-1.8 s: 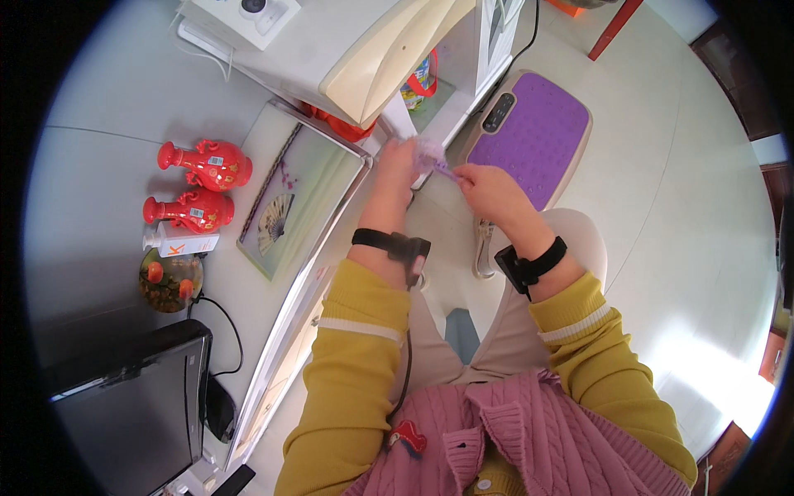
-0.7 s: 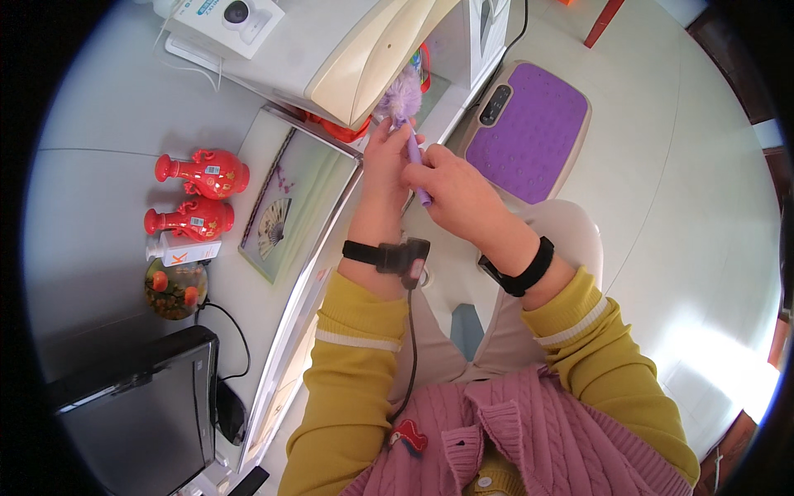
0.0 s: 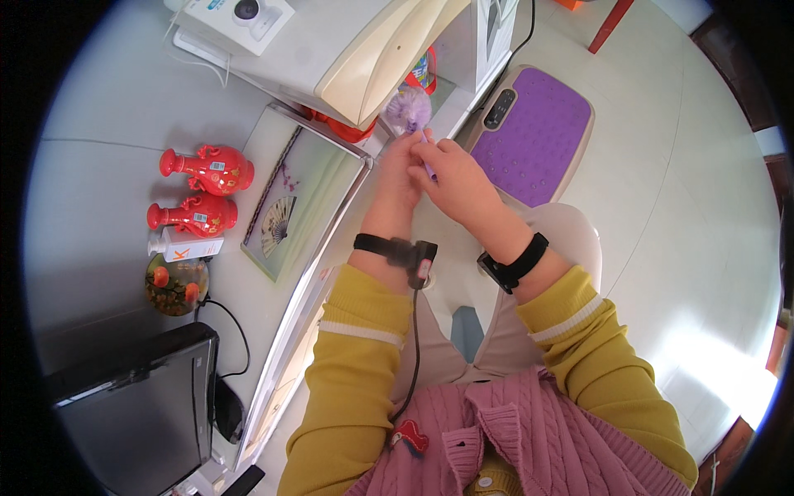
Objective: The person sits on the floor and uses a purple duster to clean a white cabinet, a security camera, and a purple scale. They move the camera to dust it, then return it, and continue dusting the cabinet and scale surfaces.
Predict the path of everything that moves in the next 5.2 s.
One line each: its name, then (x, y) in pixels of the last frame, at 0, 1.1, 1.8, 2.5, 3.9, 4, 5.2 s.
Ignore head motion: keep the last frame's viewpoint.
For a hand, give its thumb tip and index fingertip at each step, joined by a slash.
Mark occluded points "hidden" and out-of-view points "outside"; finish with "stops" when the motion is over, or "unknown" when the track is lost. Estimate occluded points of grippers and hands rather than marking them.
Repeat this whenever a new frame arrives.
purple fluffy duster: (416, 130) (404, 146) (420, 107) (475, 41) (507, 211) (509, 211) (693, 179)
left hand: (413, 133)/(423, 132) (401, 137)/(416, 139) (406, 120)/(432, 121) (417, 115)/(450, 107) (421, 267)/(420, 251) (421, 266)/(420, 251) (451, 246)/(454, 225)
right hand: (413, 170)/(415, 153) (412, 150)/(415, 149) (423, 146)/(423, 130) (579, 143)/(569, 135) (524, 263)/(522, 254) (524, 261)/(522, 253) (694, 291)/(701, 246)

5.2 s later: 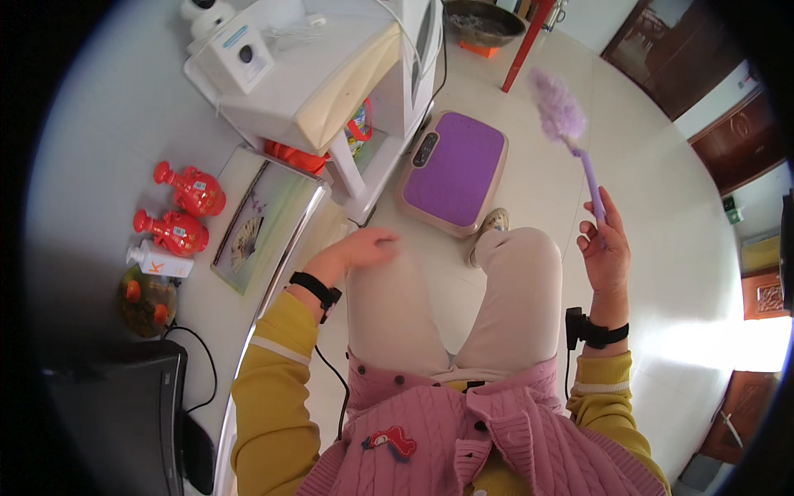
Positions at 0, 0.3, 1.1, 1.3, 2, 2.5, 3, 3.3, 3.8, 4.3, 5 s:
purple fluffy duster: (572, 143) (578, 153) (458, 200) (462, 176) (448, 199) (441, 213) (477, 178) (452, 201) (443, 193) (457, 180) (464, 217)
left hand: (393, 252)/(394, 238) (393, 181)/(391, 171) (420, 190)/(416, 178) (410, 187)/(403, 177) (402, 185)/(395, 190) (397, 192)/(393, 200) (415, 194)/(409, 178) (415, 192)/(406, 176) (409, 193)/(398, 185) (396, 200)/(388, 198) (397, 195)/(389, 198)
right hand: (602, 221)/(598, 190) (607, 200)/(595, 191) (492, 202)/(483, 199) (491, 197)/(480, 189) (484, 204)/(475, 199) (475, 211)/(463, 206) (506, 195)/(499, 187) (490, 204)/(482, 198) (478, 196)/(469, 189) (488, 193)/(479, 187) (503, 214)/(492, 208)

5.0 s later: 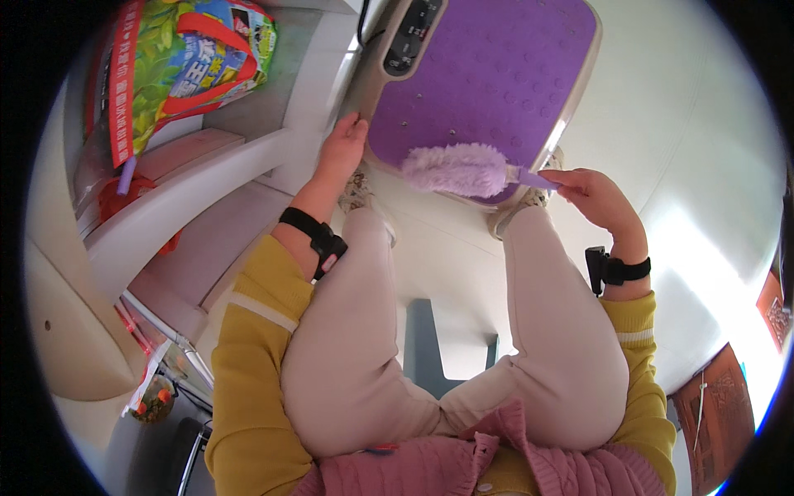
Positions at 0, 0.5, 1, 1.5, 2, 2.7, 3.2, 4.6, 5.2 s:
purple fluffy duster: (494, 172) (460, 144) (433, 163) (453, 167) (554, 182) (630, 106) (612, 117) (487, 133) (479, 106)
left hand: (365, 121)/(356, 115) (379, 123)/(374, 98) (408, 170)/(404, 158) (455, 195)/(456, 177) (494, 212)/(507, 174) (414, 185)/(406, 138) (409, 188)/(408, 143) (398, 119)/(375, 96) (360, 113)/(360, 113)
right hand: (568, 185)/(551, 165) (533, 183)/(516, 160) (533, 189)/(502, 168) (543, 185)/(528, 148) (546, 173)/(554, 178) (635, 113)/(628, 112) (614, 119)/(607, 123) (540, 169)/(523, 127) (536, 161)/(520, 118)

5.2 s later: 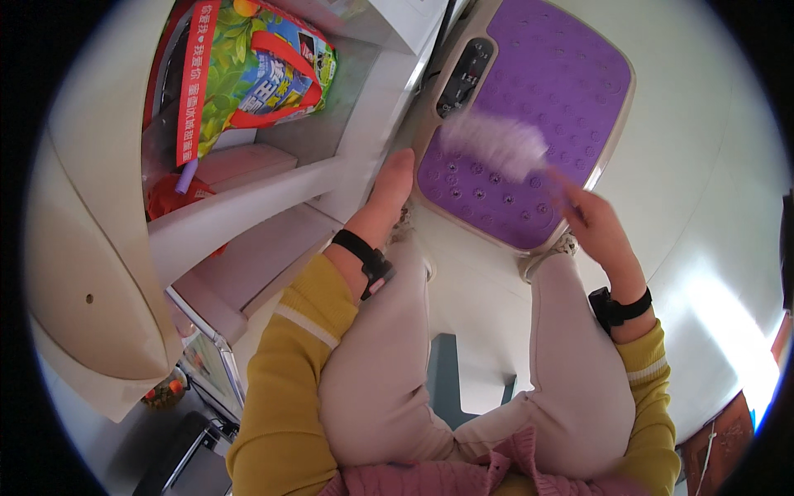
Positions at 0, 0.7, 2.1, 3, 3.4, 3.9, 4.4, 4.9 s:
purple fluffy duster: (521, 156) (493, 152) (575, 163) (554, 229) (547, 210) (611, 140) (607, 126) (603, 97)
left hand: (409, 151)/(408, 149) (406, 150)/(409, 151) (460, 161)/(455, 141) (478, 189)/(471, 159) (481, 193)/(470, 161) (485, 197)/(473, 163) (479, 180)/(468, 151) (471, 181)/(466, 158)
right hand: (569, 211)/(557, 170) (549, 200)/(524, 174) (607, 232)/(594, 201) (604, 266)/(592, 244) (598, 251)/(587, 224) (623, 210)/(623, 178) (613, 194)/(615, 163) (602, 173)/(605, 139)

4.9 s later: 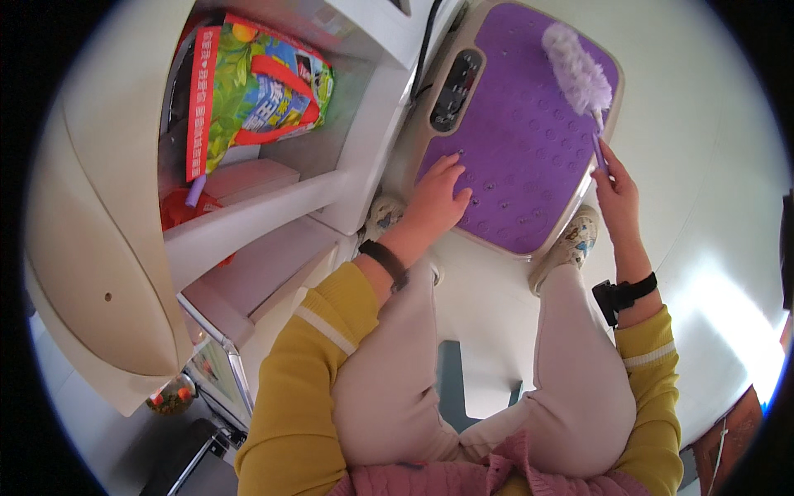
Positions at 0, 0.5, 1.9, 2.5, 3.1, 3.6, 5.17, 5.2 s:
purple fluffy duster: (591, 99) (620, 86) (617, 141) (621, 142) (521, 167) (591, 169) (544, 226) (551, 222)
purple scale-like platform: (519, 128) (519, 128) (514, 127) (524, 143) (519, 148) stops
left hand: (466, 189)/(461, 167) (452, 163)/(441, 132) (429, 166)/(407, 154) (449, 202)/(422, 176) (445, 159)/(428, 160) (463, 159)/(453, 136) (447, 185)/(437, 166) (450, 189)/(441, 169)
right hand: (593, 174)/(595, 140) (607, 151)/(607, 123) (584, 179)/(585, 180) (590, 192)/(593, 194) (570, 217)/(568, 196) (613, 239)/(613, 220) (590, 267)/(571, 250) (597, 270)/(580, 250)

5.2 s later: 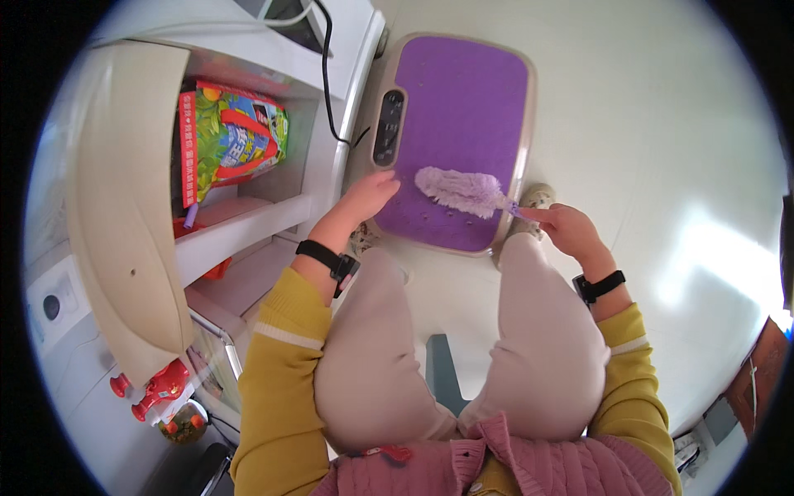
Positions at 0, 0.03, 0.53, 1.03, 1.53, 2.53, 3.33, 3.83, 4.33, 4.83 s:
purple fluffy duster: (489, 198) (495, 194) (645, 166) (638, 319) (621, 312) (619, 335) (566, 348) (564, 350) (564, 344) (574, 349)
left hand: (395, 183)/(388, 172) (398, 185)/(390, 172) (476, 237)/(478, 194) (513, 188)/(529, 176) (454, 144)/(479, 167) (439, 151)/(467, 174) (462, 166)/(483, 180) (466, 166)/(485, 179) (468, 166)/(485, 178) (458, 165)/(476, 175)
right hand: (542, 225)/(519, 213) (549, 225)/(528, 212) (618, 276)/(634, 225) (577, 381)/(588, 351) (581, 359)/(590, 328) (573, 377)/(583, 348) (547, 365)/(557, 337) (548, 366)/(556, 340) (550, 360)/(557, 335) (561, 368)/(564, 349)

